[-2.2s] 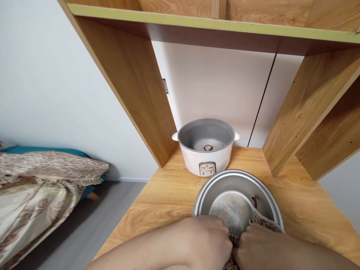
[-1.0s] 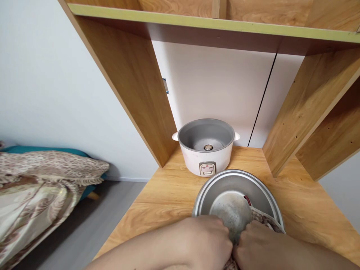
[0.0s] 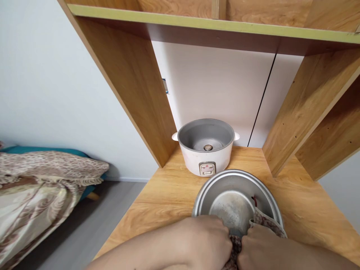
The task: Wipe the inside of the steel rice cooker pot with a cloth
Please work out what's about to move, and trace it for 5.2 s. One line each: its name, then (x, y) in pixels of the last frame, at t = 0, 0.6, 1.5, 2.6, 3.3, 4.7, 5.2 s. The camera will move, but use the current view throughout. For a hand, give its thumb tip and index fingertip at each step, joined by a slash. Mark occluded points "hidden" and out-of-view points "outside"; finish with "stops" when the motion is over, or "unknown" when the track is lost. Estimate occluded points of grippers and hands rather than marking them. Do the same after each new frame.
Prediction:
left hand: outside/(204, 267) outside/(204, 269) outside/(206, 266) outside outside/(205, 267) outside/(203, 268) outside

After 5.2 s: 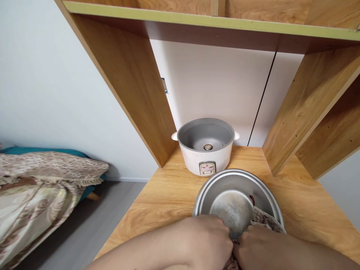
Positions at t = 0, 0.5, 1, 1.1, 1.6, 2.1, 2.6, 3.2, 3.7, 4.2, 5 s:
left hand: outside outside outside outside outside outside outside outside/(206, 267) outside/(205, 265) outside/(203, 269) outside

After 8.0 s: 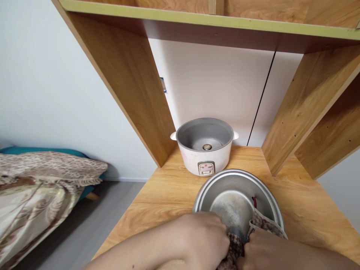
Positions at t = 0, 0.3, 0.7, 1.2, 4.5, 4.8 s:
brown patterned cloth: (263, 224) (261, 223) (257, 223) (256, 220) (263, 218) (266, 219)
left hand: outside/(200, 268) outside outside outside/(203, 269) outside/(217, 269) outside/(214, 267)
right hand: outside outside outside outside outside outside/(251, 268)

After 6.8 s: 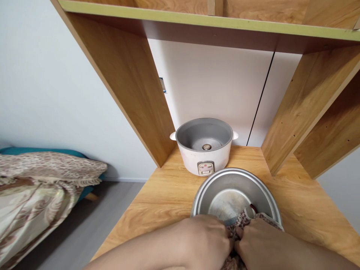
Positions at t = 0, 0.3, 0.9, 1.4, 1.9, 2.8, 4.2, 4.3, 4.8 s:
brown patterned cloth: (252, 217) (259, 217) (254, 220) (256, 219) (260, 221) (259, 219) stops
left hand: outside/(214, 267) outside outside/(204, 269) outside outside/(205, 269) outside/(209, 267) outside/(208, 269) outside outside

